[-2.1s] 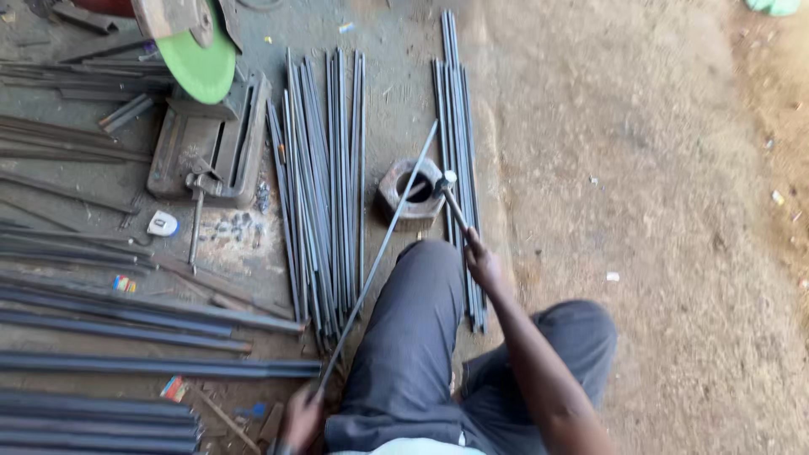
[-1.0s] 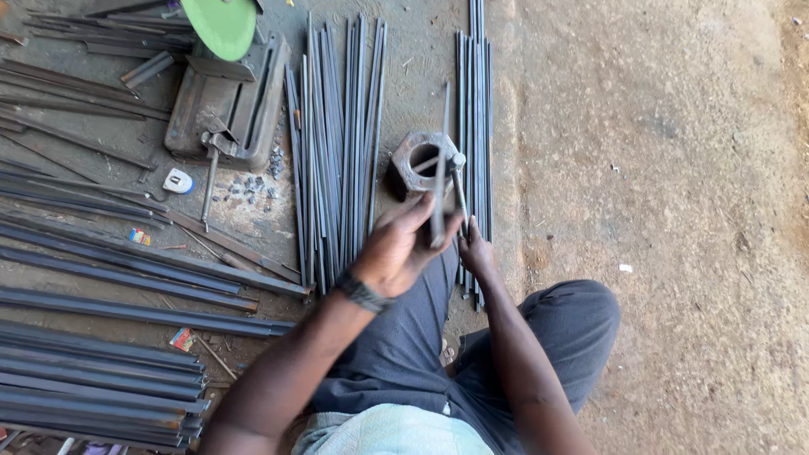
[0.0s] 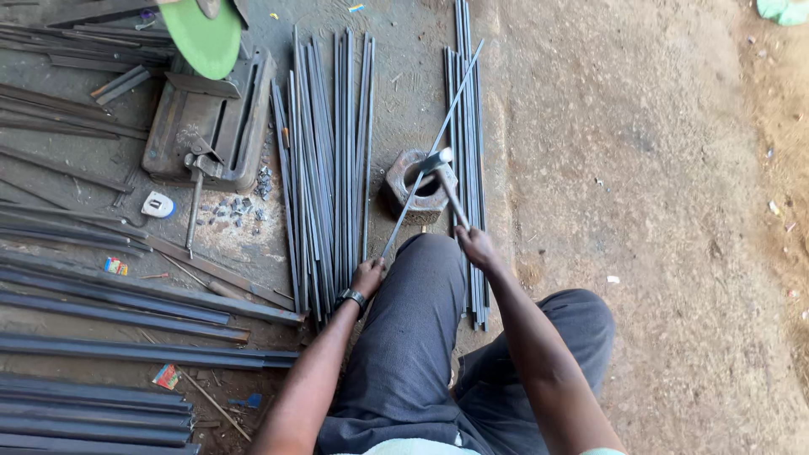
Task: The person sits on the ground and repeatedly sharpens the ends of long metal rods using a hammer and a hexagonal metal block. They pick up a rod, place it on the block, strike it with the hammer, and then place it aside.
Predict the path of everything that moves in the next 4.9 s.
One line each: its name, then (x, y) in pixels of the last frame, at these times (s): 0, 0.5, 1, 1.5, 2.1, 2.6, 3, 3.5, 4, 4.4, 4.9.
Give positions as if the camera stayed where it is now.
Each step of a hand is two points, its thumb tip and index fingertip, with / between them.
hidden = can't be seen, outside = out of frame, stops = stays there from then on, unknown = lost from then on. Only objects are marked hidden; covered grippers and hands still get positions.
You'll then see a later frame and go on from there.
thin metal rod: (431, 154) (415, 202) (456, 165) (450, 163) (399, 194) (400, 212) (397, 228) (398, 252) (416, 191) (459, 154) (408, 197)
blue-headed hammer: (451, 193) (457, 216) (466, 243) (464, 246) (456, 215) (494, 196) (456, 170) (462, 177) (457, 215) (468, 237) (465, 209)
left hand: (384, 256)/(387, 269) (394, 263)/(409, 279) (442, 190)/(467, 204) (441, 191)/(474, 191) (369, 288)/(377, 307) (353, 328)/(353, 349) (347, 346)/(348, 361) (341, 369)/(343, 385) (393, 250)/(416, 255) (443, 183)/(474, 180) (389, 269)/(399, 273)
right hand: (463, 225)/(466, 236) (464, 251)/(475, 262) (459, 250)/(472, 262) (457, 251)/(468, 264) (466, 253)/(467, 260) (483, 229)/(480, 237) (465, 213)/(469, 224) (468, 214)/(475, 229) (465, 248)/(472, 260) (463, 247)/(473, 261) (472, 247)/(475, 254)

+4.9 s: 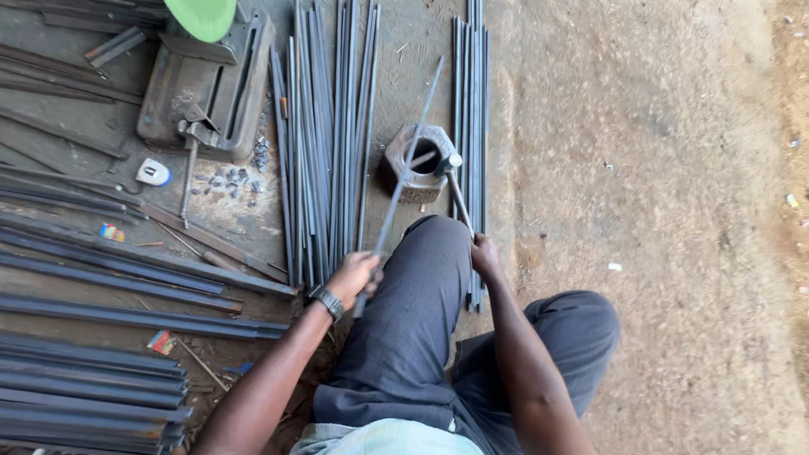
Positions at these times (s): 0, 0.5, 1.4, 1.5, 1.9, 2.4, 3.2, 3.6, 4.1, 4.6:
thin metal rod: (401, 183) (441, 129) (444, 140) (452, 129) (455, 121) (426, 134) (421, 138) (433, 128) (447, 112) (456, 109)
blue-headed hammer: (460, 198) (497, 178) (465, 220) (466, 234) (467, 239) (465, 189) (464, 204) (458, 206) (460, 222) (462, 223)
left hand: (378, 254)/(388, 259) (394, 223)/(399, 241) (430, 183)/(452, 186) (437, 160)/(462, 164) (442, 147)/(468, 146) (377, 237)/(383, 254) (378, 246)/(386, 260) (416, 177)/(439, 182) (432, 145)/(457, 140) (437, 144)/(464, 144)
right hand: (464, 237)/(467, 245) (489, 214)/(483, 224) (465, 233)/(474, 251) (464, 234)/(473, 253) (462, 234)/(470, 252) (473, 223)/(468, 241) (469, 232)/(475, 249) (463, 236)/(468, 256) stops

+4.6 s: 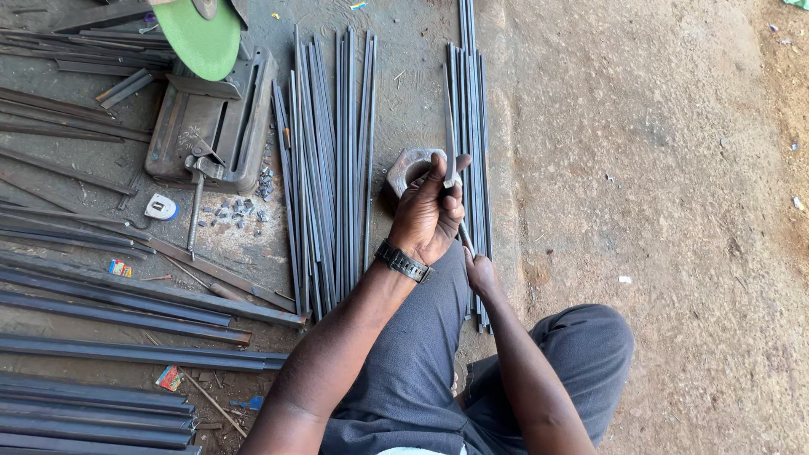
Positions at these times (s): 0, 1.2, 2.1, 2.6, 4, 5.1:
thin metal rod: (450, 126) (436, 131) (429, 141) (445, 136) (408, 205) (456, 168)
blue-headed hammer: (464, 234) (491, 196) (461, 233) (462, 237) (493, 197) (442, 191)
left hand: (434, 162)/(461, 161) (392, 239)/(391, 254) (419, 165)/(438, 183) (429, 152)/(451, 179) (358, 315)/(360, 327) (441, 204)/(476, 194)
right hand: (463, 247)/(472, 265) (481, 218)/(478, 227) (463, 252)/(471, 268) (460, 249)/(469, 269) (478, 224)/(476, 233) (451, 246)/(460, 259)

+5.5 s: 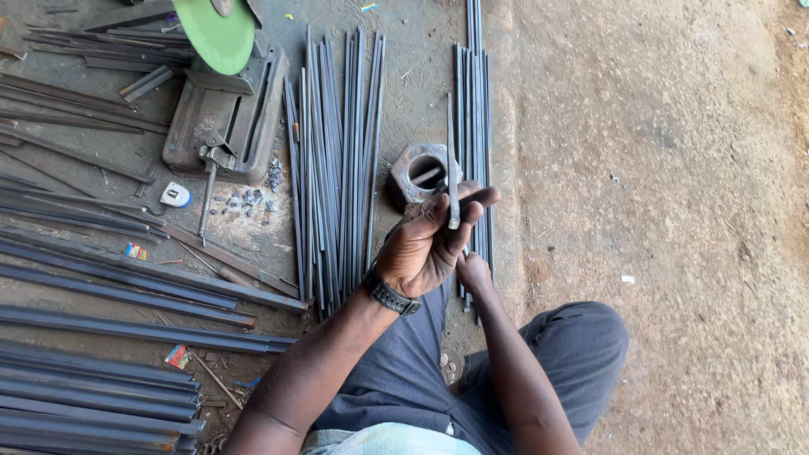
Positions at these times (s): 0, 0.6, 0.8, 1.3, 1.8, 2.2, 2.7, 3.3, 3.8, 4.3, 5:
thin metal rod: (453, 162) (431, 189) (401, 197) (449, 117) (445, 116) (405, 187) (449, 136) (451, 136) (405, 178) (405, 211) (397, 170)
blue-headed hammer: (465, 250) (453, 218) (457, 213) (502, 195) (452, 196) (469, 216) (473, 233) (466, 234) (463, 212) (461, 176) (461, 220)
left hand: (441, 197)/(478, 184) (410, 246)/(432, 251) (356, 301)/(371, 308) (407, 219)/(405, 233) (405, 216)/(402, 228) (368, 280)/(381, 292) (434, 173)/(461, 173) (434, 170)/(464, 170) (366, 282)/(375, 288) (354, 332)/(354, 328) (357, 303)/(358, 310)
right hand: (455, 250)/(465, 263) (454, 254)/(463, 260) (462, 257)/(466, 264) (489, 235)/(486, 248) (463, 227)/(473, 248) (475, 247)/(483, 265) (469, 243)/(477, 262) (464, 242)/(471, 262) (470, 247)/(470, 262) (467, 214)/(467, 222) (466, 249)/(475, 264)

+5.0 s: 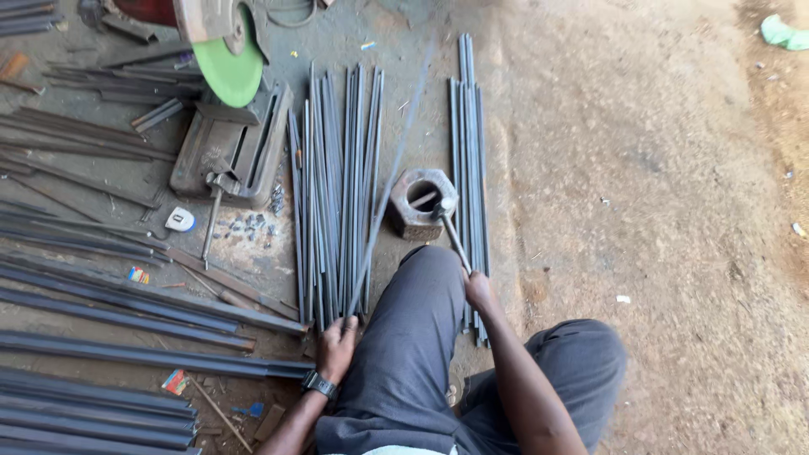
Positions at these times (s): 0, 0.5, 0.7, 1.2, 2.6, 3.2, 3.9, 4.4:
thin metal rod: (389, 187) (292, 204) (257, 95) (439, 208) (382, 290) (383, 295) (380, 274) (434, 208)
blue-headed hammer: (454, 235) (454, 232) (454, 229) (454, 229) (601, 310) (555, 211) (466, 227) (460, 224)
left hand: (351, 320)/(351, 327) (182, 46)/(239, 93) (257, 125)/(302, 104) (438, 260)/(421, 227) (330, 393)/(330, 422) (329, 397)/(333, 428) (346, 339)/(352, 351) (419, 204)/(444, 209)
right hand: (459, 264)/(468, 278) (456, 260)/(464, 280) (456, 256)/(464, 276) (457, 260)/(464, 279) (513, 220)/(498, 229) (505, 226)/(492, 231) (464, 254)/(472, 271) (460, 267)/(470, 272)

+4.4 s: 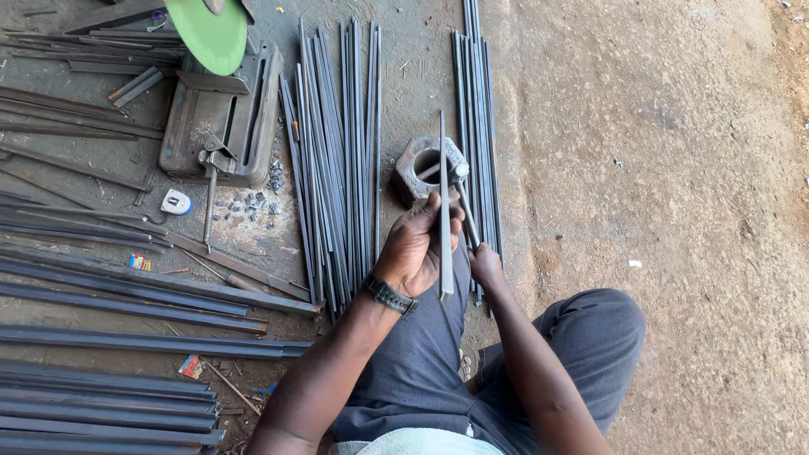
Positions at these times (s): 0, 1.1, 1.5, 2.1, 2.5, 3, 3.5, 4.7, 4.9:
thin metal rod: (445, 200) (417, 232) (402, 215) (399, 237) (408, 231) (432, 211) (393, 240) (429, 219) (449, 202)
blue-headed hammer: (465, 206) (463, 206) (474, 194) (475, 184) (463, 214) (467, 212) (479, 199) (470, 212) (472, 212)
left hand: (429, 196)/(455, 199) (403, 267)/(422, 261) (364, 317)/(366, 339) (360, 341)/(364, 363) (393, 259)/(415, 263) (423, 214)/(443, 219) (352, 343)/(354, 371) (418, 225)/(440, 229) (434, 188)/(460, 191)
right hand: (466, 250)/(476, 254) (464, 249)/(473, 253) (483, 235)/(479, 251) (479, 217)/(479, 237) (469, 244)/(477, 259) (468, 244)/(476, 259) (486, 236)/(482, 256) (476, 243)/(484, 258) (474, 243)/(481, 261)

